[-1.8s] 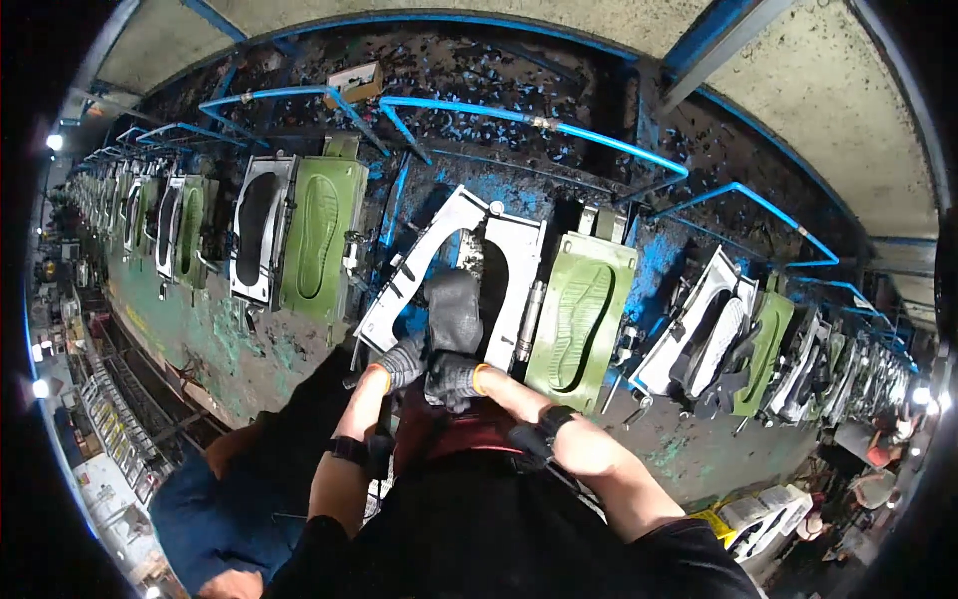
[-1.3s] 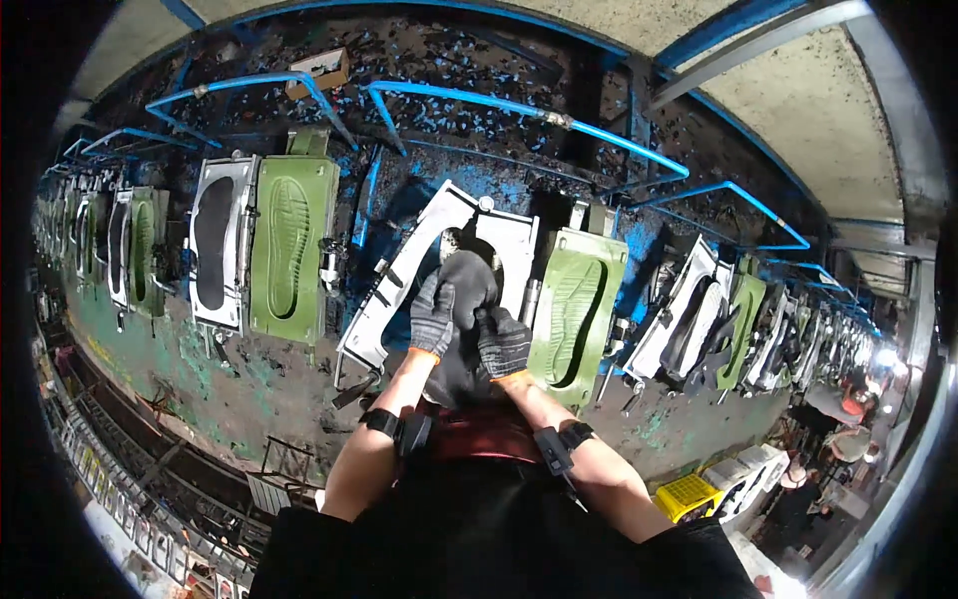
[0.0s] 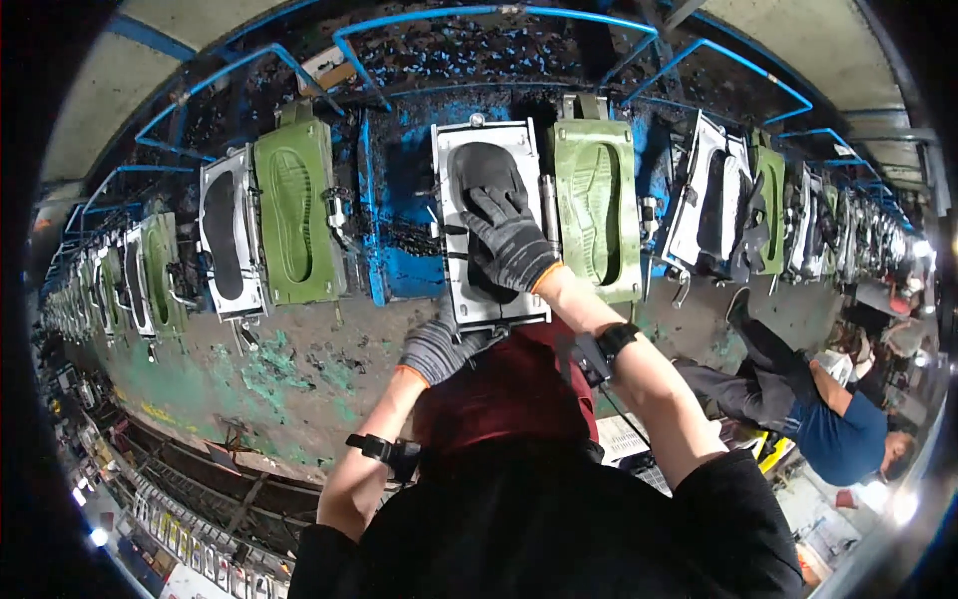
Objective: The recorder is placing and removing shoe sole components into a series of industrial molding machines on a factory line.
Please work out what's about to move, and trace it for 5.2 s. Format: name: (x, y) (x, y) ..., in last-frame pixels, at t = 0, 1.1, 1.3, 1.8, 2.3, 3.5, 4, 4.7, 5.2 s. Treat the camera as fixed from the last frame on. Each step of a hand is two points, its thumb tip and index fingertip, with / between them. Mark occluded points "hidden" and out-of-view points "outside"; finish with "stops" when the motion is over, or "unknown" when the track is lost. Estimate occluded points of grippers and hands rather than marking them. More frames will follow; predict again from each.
black sandal upper: (489, 217) (492, 216) (487, 208) (493, 212) (499, 222) (496, 244) (506, 234) stops
left hand: (478, 338)/(447, 290) (472, 310)/(476, 265) (465, 292)/(471, 272) (483, 271)/(485, 275) (474, 277)/(476, 291) (525, 204)/(507, 165) (522, 207)/(498, 165) (449, 179)/(425, 167) (420, 266)/(410, 262)
right hand: (476, 263)/(466, 212) (514, 305)/(515, 263) (503, 302)/(485, 277) (509, 263)/(507, 262) (510, 298)/(505, 283) (490, 358)/(498, 304) (481, 363)/(486, 304) (502, 370)/(501, 337) (518, 361)/(506, 338)

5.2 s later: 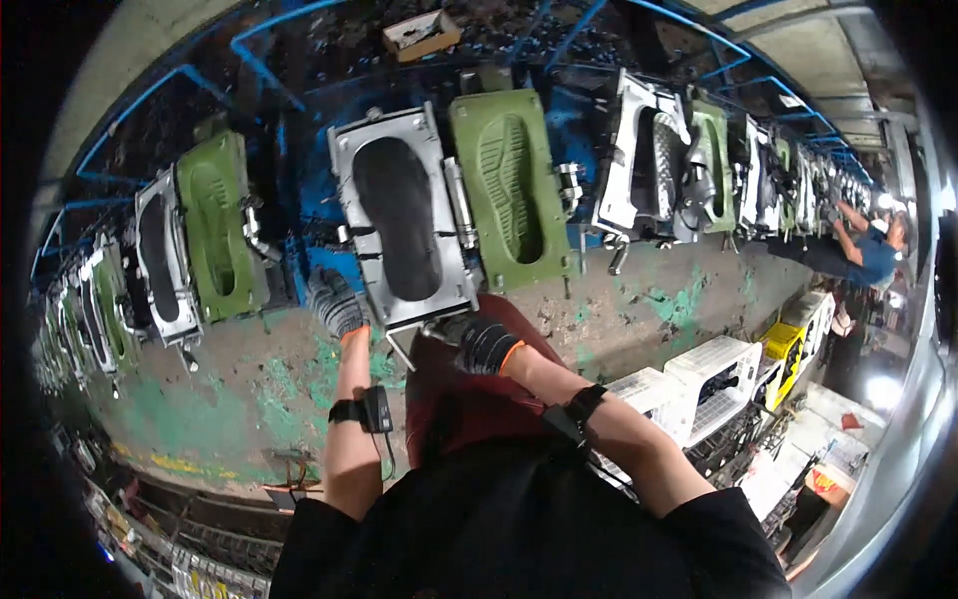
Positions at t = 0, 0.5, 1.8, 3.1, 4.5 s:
black sandal upper: (699, 180) (684, 164) (610, 165) (632, 160) (645, 146)
textured metal shoe last: (665, 162) (665, 162) (615, 231) hidden hidden
left hand: (327, 272)/(319, 269) (680, 227)/(690, 214) (619, 245)/(610, 233) (609, 138)/(589, 143) (637, 188)/(623, 185)
right hand: (441, 353)/(424, 331) (676, 242)/(683, 238) (586, 214)/(577, 201) (645, 184)/(645, 178) (648, 189)/(640, 190)

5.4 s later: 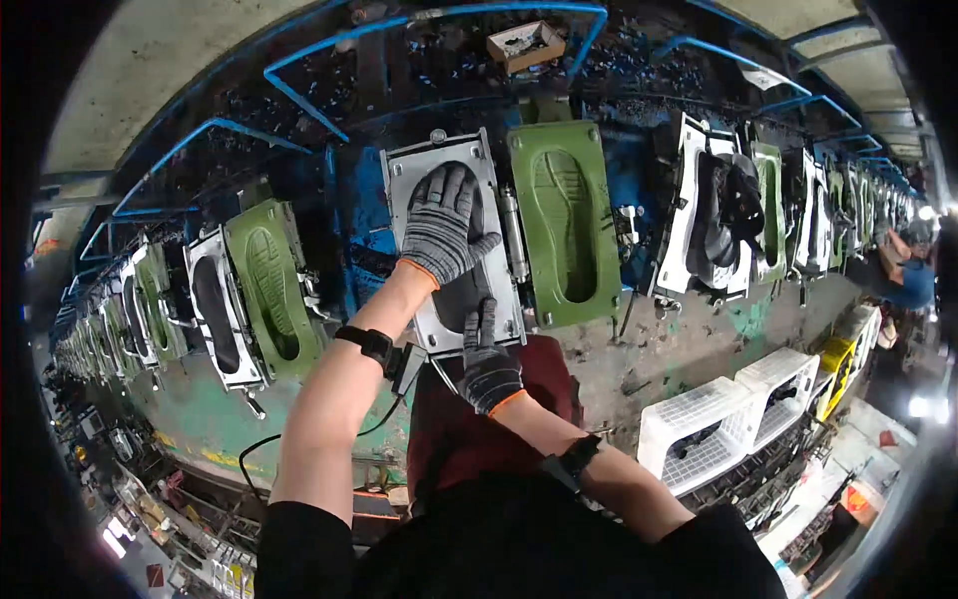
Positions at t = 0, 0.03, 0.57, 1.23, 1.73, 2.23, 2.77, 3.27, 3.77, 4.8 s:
black sandal upper: (733, 207) (733, 207) (733, 207) (733, 207) (733, 207) (733, 207) (758, 212) (747, 165) (675, 253) (712, 223)
textured metal shoe last: hidden hidden hidden hidden hidden hidden (724, 203) (695, 241) hidden hidden
left hand: (492, 237)/(470, 173) (492, 235)/(470, 175) (480, 218)/(465, 178) (494, 256)/(468, 192) (378, 210)/(399, 210) (476, 266)/(471, 253) (750, 253)/(753, 240) (698, 215)/(686, 194) (662, 238)/(648, 231) (689, 263)/(675, 236)
right hand: (464, 369)/(479, 310) (467, 370)/(479, 313) (470, 358)/(482, 305) (472, 386)/(477, 347) (496, 380)/(484, 357) (532, 363)/(528, 351) (725, 262)/(730, 251) (730, 183)/(735, 190) (672, 243)/(670, 238) (704, 212)/(686, 199)

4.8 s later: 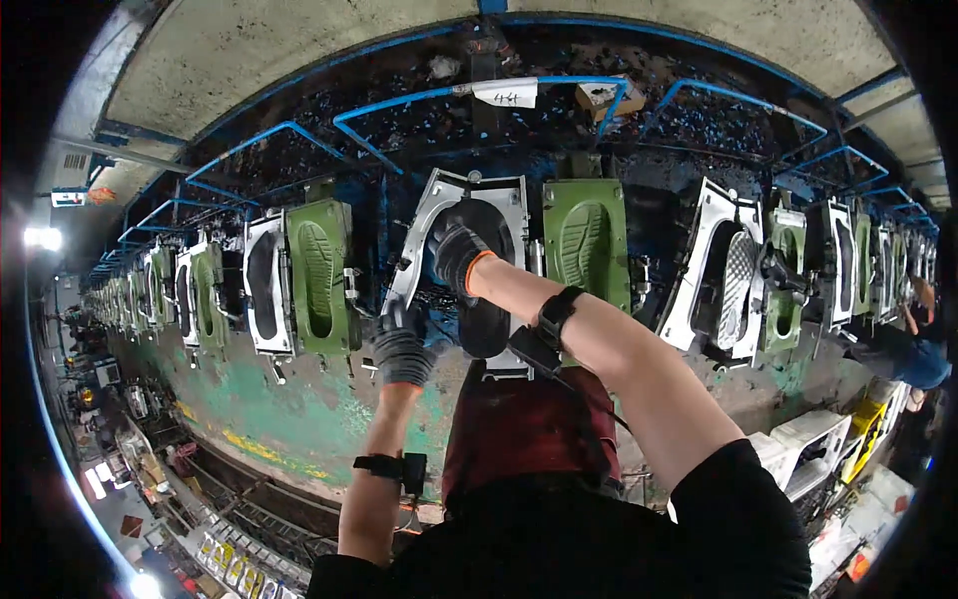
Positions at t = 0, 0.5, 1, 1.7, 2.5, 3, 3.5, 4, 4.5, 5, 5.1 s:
black sandal upper: (482, 282) (469, 275) (451, 284) (460, 285) (482, 265) stops
white hinged mold frame half: (410, 258) (431, 288) (460, 267) stops
black sandal upper: (784, 276) (784, 276) (784, 276) (784, 276) (784, 276) (784, 276) (767, 264) (757, 284) (760, 259) (689, 273) (703, 276)
textured metal shoe last: (735, 288) (735, 288) (735, 288) (735, 288) (735, 288) (735, 288) (735, 288) (735, 288) (711, 277) (683, 342) (696, 337)
left hand: (433, 325)/(410, 296) (472, 371)/(435, 326) (436, 339)/(443, 321) (497, 260)/(478, 216) (404, 232)/(395, 231) (459, 289)/(443, 281) (775, 294)/(778, 273) (766, 345)/(765, 314) (715, 241)/(713, 227) (684, 310)/(681, 286) (690, 285)/(680, 268)
right hand: (453, 271)/(440, 257) (480, 352)/(467, 301) (428, 389)/(450, 343) (458, 400)/(472, 346) (487, 401)/(478, 381) (602, 374)/(606, 363) (791, 284)/(801, 277) (741, 326)/(742, 305) (753, 289)/(752, 291) (680, 305)/(680, 302) (677, 329)/(671, 317)

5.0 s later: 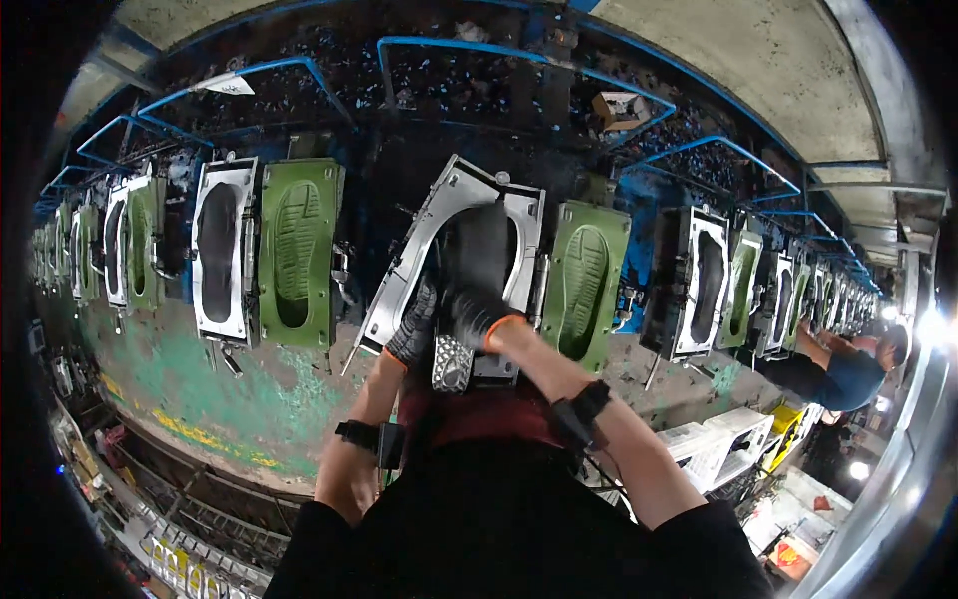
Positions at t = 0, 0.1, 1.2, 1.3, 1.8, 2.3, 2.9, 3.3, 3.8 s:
black sandal upper: (476, 262) (506, 273) (509, 270) (500, 259) (524, 280) (505, 281) (506, 258) (510, 278) (518, 288)
textured metal shoe last: (454, 337) (486, 339) hidden hidden hidden hidden hidden hidden hidden
white hinged mold frame half: (404, 258) (404, 258) (404, 258) (404, 258) (404, 258) (452, 267) (478, 264) stops
left hand: (454, 301)/(458, 273) (486, 277)/(485, 257) (497, 243)/(490, 221) (505, 234)/(497, 215) (490, 316)/(492, 286) (446, 373)/(424, 317) (473, 305)/(473, 297) (531, 288)/(530, 262) (550, 265)/(553, 224)
right hand: (461, 295)/(470, 293) (469, 322)/(469, 308) (510, 284)/(520, 267) (517, 284)/(527, 265) (494, 271)/(487, 261) (487, 289)/(482, 256) (493, 322)/(496, 309) (455, 373)/(495, 332) (474, 383)/(496, 338)

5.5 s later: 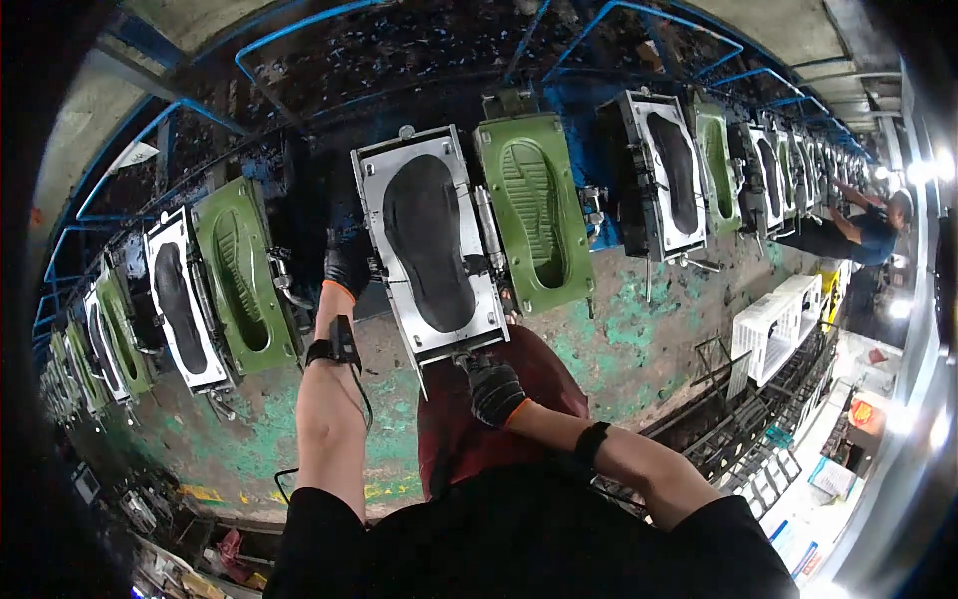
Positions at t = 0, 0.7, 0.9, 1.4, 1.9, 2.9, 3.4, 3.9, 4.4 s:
black sandal upper: hidden hidden hidden hidden hidden (841, 179) (841, 180) (850, 178) (833, 160)
textured metal shoe last: hidden hidden hidden hidden hidden hidden (834, 170) (832, 179) (830, 190)
left hand: (335, 219)/(358, 212) (405, 297)/(393, 281) (450, 321)/(440, 304) (680, 296)/(676, 291) (772, 308)/(767, 306) (817, 235)/(813, 232) (838, 189)/(838, 182) (832, 169)/(826, 162) (832, 196)/(826, 190)
right hand: (475, 388)/(464, 356) (572, 377)/(569, 359) (636, 372)/(638, 365) (707, 371)/(701, 373) (721, 393)/(718, 391) (799, 300)/(797, 303) (837, 212)/(836, 211) (847, 187)/(846, 188) (832, 175)/(829, 174)

